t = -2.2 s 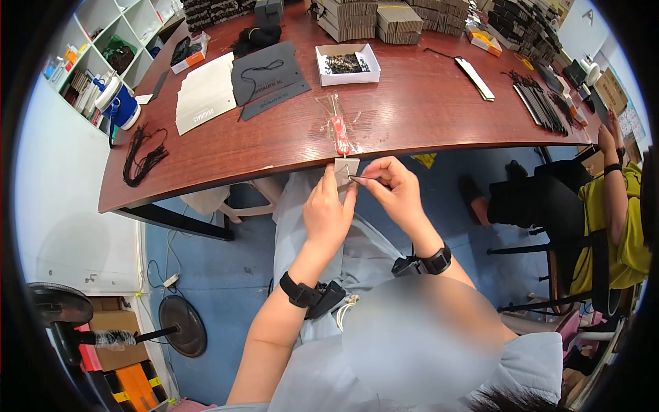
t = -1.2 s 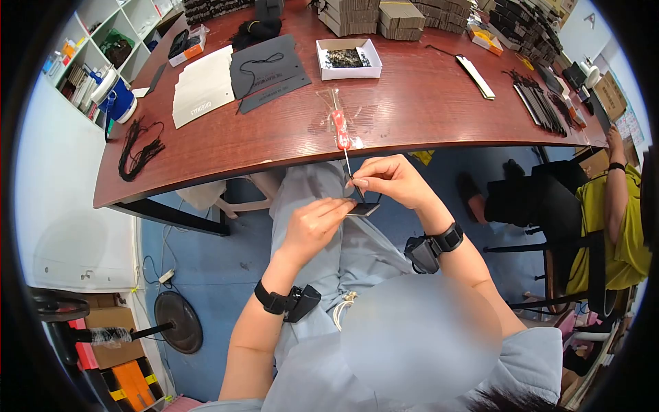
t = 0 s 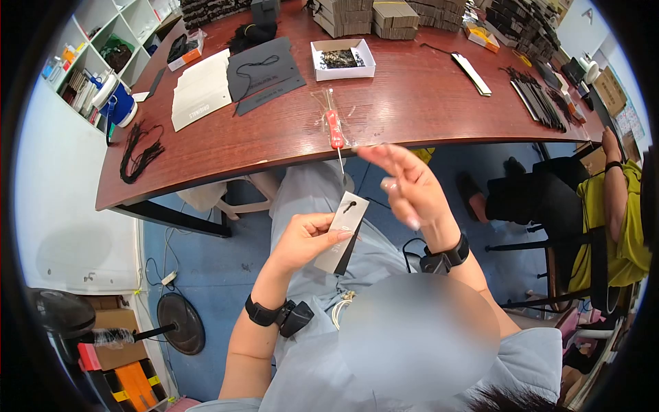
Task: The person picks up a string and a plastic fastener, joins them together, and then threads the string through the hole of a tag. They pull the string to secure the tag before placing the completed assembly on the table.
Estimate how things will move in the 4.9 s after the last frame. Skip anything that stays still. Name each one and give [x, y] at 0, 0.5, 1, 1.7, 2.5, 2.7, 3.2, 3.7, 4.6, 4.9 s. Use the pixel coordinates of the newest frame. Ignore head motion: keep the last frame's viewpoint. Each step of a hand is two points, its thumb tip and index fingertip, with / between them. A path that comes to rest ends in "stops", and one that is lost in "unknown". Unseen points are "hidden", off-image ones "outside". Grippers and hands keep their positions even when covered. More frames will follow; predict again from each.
white and black tag pair: [342, 231] [337, 229] [335, 224] [426, 54] [470, 70] stops
black string loop: [377, 202] [378, 172] [382, 163] [446, 50] [437, 47] stops
black string: [247, 75] [247, 75] [247, 75] [247, 75] [247, 75] [247, 75] [273, 52] [292, 38] [310, 24] [320, 38]
left hand: [347, 234]/[352, 225] [337, 229]/[343, 219] [333, 239]/[338, 236] [283, 162]/[301, 152] [218, 114]/[212, 110] [248, 75]/[241, 68] [269, 49]/[269, 45] [287, 19]/[291, 16] [303, 40]/[307, 43] [307, 43]/[320, 25]
right hand: [393, 190]/[372, 147] [409, 135]/[411, 130] [418, 118]/[416, 105] [444, 67]/[442, 74] [440, 92]/[445, 91] [441, 93]/[444, 94] [442, 92]/[445, 95] [433, 82]/[433, 83] [321, 32]/[323, 39] [327, 23]/[326, 37]

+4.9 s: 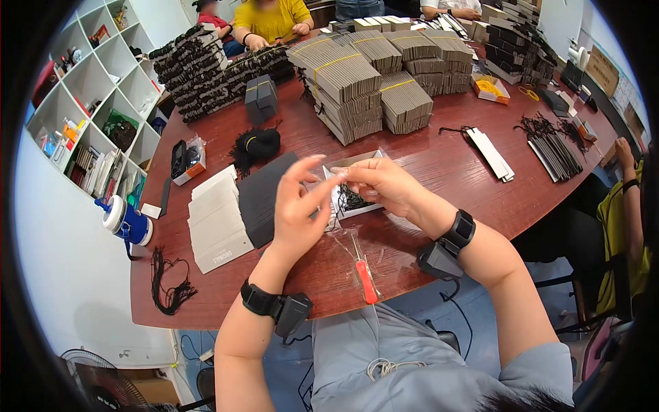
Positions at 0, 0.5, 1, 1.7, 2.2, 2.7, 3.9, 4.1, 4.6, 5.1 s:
black string: [338, 201] [319, 227] [315, 200] [327, 215] [328, 197] [323, 193] [331, 206] [332, 208] [317, 191] [330, 203]
small pin fastener: hidden hidden hidden [341, 167] [334, 168] [330, 168] [329, 179] [334, 173] hidden hidden
left hand: [322, 194]/[333, 176] [278, 170]/[285, 169] [313, 178]/[318, 173] [328, 191]/[331, 183] [327, 188]/[328, 182] [322, 186]/[323, 179] [332, 193]/[335, 186] [334, 193]/[338, 188] [297, 182]/[308, 178] [321, 189]/[333, 188]
right hand: [341, 170]/[342, 184] [353, 179]/[358, 174] [358, 189]/[358, 183] [351, 168]/[349, 164] [345, 169]/[337, 164] [344, 171]/[336, 166] [337, 180]/[333, 177] [342, 172]/[339, 170] [329, 203]/[314, 194] [343, 183]/[349, 211]

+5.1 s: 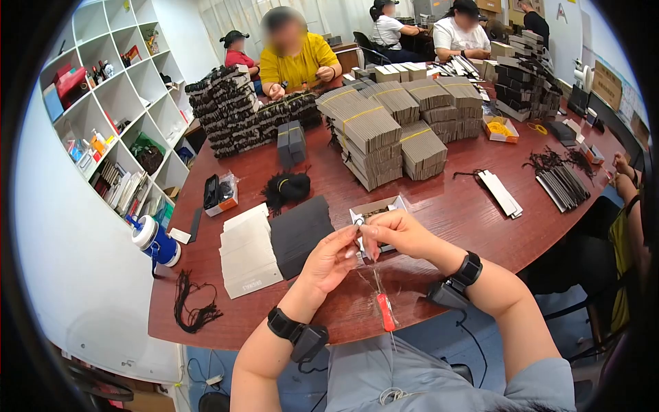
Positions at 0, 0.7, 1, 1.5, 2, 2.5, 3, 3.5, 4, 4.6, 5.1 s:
black string: [359, 239] [343, 240] [339, 237] [365, 264] [353, 230] [357, 235] [368, 220] [364, 234] [359, 237] [360, 234] [363, 243]
left hand: [349, 228]/[360, 228] [318, 214]/[328, 206] [314, 213]/[324, 205] [363, 244]/[371, 239] [336, 223]/[348, 222] [348, 228]/[359, 225] [359, 233]/[365, 227] [363, 240]/[369, 239] [362, 240]/[359, 224] [354, 236]/[355, 225] [363, 246]/[361, 224]
right hand: [369, 223]/[373, 247] [359, 281]/[375, 281] [357, 296]/[359, 282] [365, 228]/[357, 231] [368, 227]/[363, 213] [371, 225]/[366, 213] [378, 204]/[372, 205] [368, 224]/[368, 218] [363, 230]/[359, 228] [366, 225]/[360, 226] [365, 227]/[365, 235]

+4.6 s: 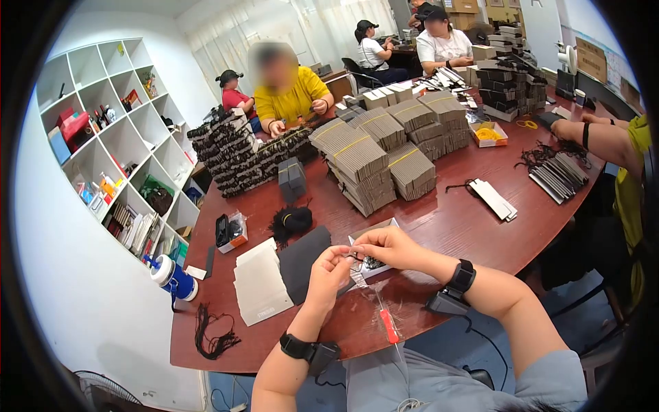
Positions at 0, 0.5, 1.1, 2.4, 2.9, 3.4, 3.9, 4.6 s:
left hand: [351, 260]/[351, 250] [359, 268]/[356, 248] [356, 264]/[355, 248] [355, 264]/[362, 260] [355, 259]/[357, 251] [342, 252]/[349, 250] [342, 255]/[348, 250] [342, 253]/[345, 245]
right hand: [359, 249]/[354, 250] [357, 251]/[359, 258] [355, 248]/[360, 251] [357, 246]/[353, 251] [357, 252]/[360, 247] [357, 254]/[354, 248] [361, 238]/[353, 234] [358, 248]/[353, 252]

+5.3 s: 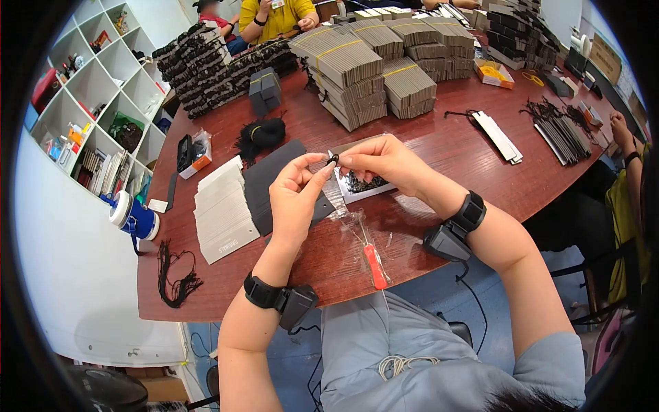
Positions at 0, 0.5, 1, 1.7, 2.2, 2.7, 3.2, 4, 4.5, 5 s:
right hand: [345, 160]/[340, 166] [347, 155]/[342, 155] [346, 158]/[341, 156] [349, 155]/[342, 149] [351, 160]/[342, 152] [351, 163]/[348, 158] [350, 162]/[346, 155] [351, 165]/[349, 158] [354, 162]/[354, 156] [355, 157]/[357, 151]

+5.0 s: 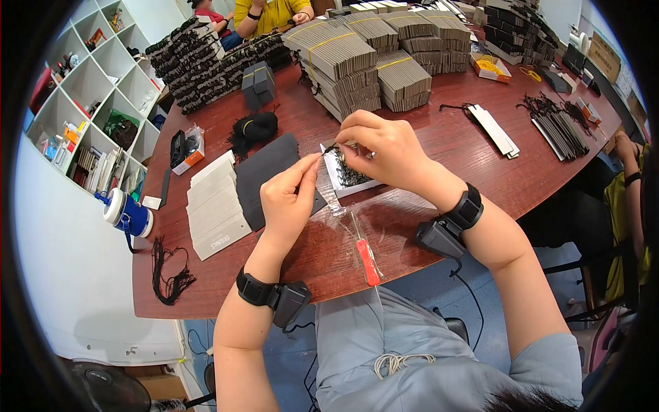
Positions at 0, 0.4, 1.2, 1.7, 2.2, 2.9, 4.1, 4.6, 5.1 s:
black string: [325, 152] [317, 153] [323, 157] [326, 172] [327, 166] [323, 153] [353, 119] [361, 113] [362, 111]
small pin fastener: [335, 145] [327, 143] [333, 144] [332, 157] [335, 159] [339, 144] hidden hidden hidden
white paper tag: [224, 239] [224, 239] [224, 239] [224, 239] [224, 239] [224, 239] [224, 239] [224, 239] [238, 247]
left hand: [316, 165]/[316, 156] [309, 162]/[309, 151] [315, 164]/[318, 156] [318, 165]/[324, 160] [320, 167]/[324, 165] [308, 162]/[312, 159] [271, 187]/[269, 178] [227, 245]/[221, 225] [236, 258]/[228, 236]
right hand: [346, 150]/[348, 144] [346, 140]/[341, 125] [336, 143]/[343, 145] [336, 165]/[325, 149] [339, 164]/[334, 154] [347, 144]/[342, 141] [357, 111]/[352, 126] [369, 98]/[358, 110] [367, 101]/[359, 114]

